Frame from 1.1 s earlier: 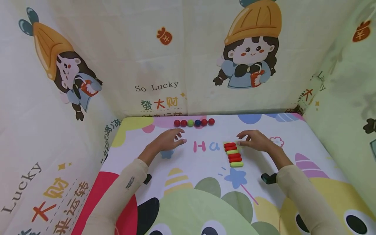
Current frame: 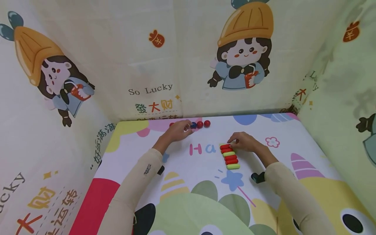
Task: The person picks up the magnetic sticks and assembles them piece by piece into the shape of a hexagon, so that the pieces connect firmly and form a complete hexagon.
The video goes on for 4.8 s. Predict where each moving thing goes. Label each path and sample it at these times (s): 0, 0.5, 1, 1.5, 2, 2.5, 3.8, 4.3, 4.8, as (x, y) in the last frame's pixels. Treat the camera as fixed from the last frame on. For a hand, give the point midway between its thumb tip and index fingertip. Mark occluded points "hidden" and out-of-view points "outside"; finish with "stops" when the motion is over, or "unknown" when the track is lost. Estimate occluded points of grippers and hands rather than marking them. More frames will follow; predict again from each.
red magnetic ball: (207, 123) (207, 123) (207, 123) (207, 123) (209, 124) (210, 126) (199, 135) (186, 148) (177, 154)
red magnetic stick: (226, 146) (224, 145) (224, 145) (224, 144) (224, 144) (224, 144) (224, 142) (214, 146) (206, 152)
left hand: (192, 130) (198, 125) (204, 124) (209, 125) (211, 126) (212, 128) (201, 137) (188, 151) (181, 159)
right hand: (230, 147) (228, 147) (227, 147) (227, 146) (227, 147) (227, 147) (226, 145) (217, 149) (208, 154)

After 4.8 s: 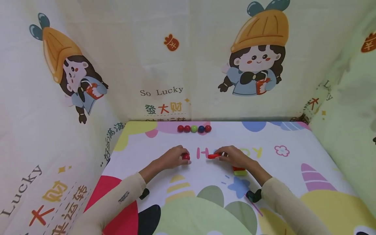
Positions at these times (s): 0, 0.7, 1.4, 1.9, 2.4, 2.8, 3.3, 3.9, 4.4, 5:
red magnetic ball: (186, 157) (179, 162) (177, 163) stops
red magnetic stick: (214, 156) (198, 159) (189, 161) (185, 161) stops
left hand: (189, 162) (182, 166) (179, 166) stops
right hand: (217, 158) (200, 161) (191, 163) (187, 163) (186, 163) (185, 163) (186, 163) (186, 163) (193, 155) (206, 130)

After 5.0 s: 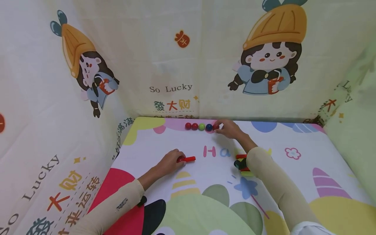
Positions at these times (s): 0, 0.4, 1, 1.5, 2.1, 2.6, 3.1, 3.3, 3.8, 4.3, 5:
red magnetic ball: (216, 127) (216, 127) (217, 127) (218, 131) (211, 148) (198, 158) (197, 159) (196, 159) (195, 159) stops
right hand: (214, 129) (215, 127) (218, 127) (219, 132) (211, 150) (198, 160) (196, 162) (196, 162) (196, 161) (196, 160) (200, 161)

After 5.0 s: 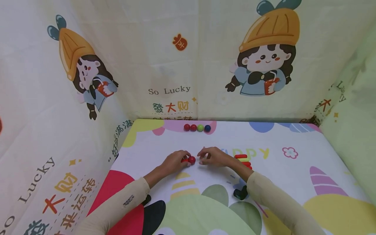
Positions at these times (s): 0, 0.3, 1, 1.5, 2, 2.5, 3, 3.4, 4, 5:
red magnetic stick: (241, 156) (240, 156) (239, 156) (239, 154) (238, 151) (226, 149) (208, 154) (198, 158) (198, 158) (195, 158)
right hand: (198, 161) (214, 157) (242, 155) (240, 155) (239, 154) (228, 153) (209, 157) (199, 160) stops

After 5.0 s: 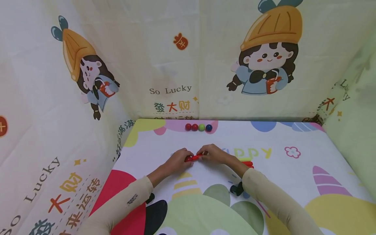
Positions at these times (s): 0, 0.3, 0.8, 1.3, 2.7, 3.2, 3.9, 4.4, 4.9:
blue magnetic ball: (209, 128) (209, 128) (209, 128) (209, 128) (210, 128) (209, 137) (204, 154) stops
right hand: (198, 158) (198, 159) (197, 160) (198, 158) (209, 130) (208, 140) (202, 157) stops

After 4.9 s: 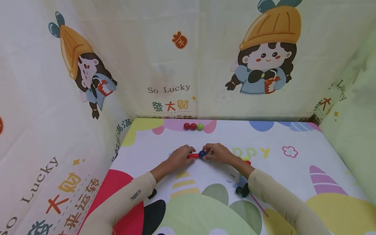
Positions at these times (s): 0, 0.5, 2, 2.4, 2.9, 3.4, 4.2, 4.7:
yellow-green magnetic stick: (244, 159) (244, 159) (242, 158) (241, 156) (233, 154) (214, 151) (211, 153) (209, 151)
right hand: (203, 156) (205, 156) (247, 159) (244, 159) (236, 156) (217, 154) (213, 156) (210, 153)

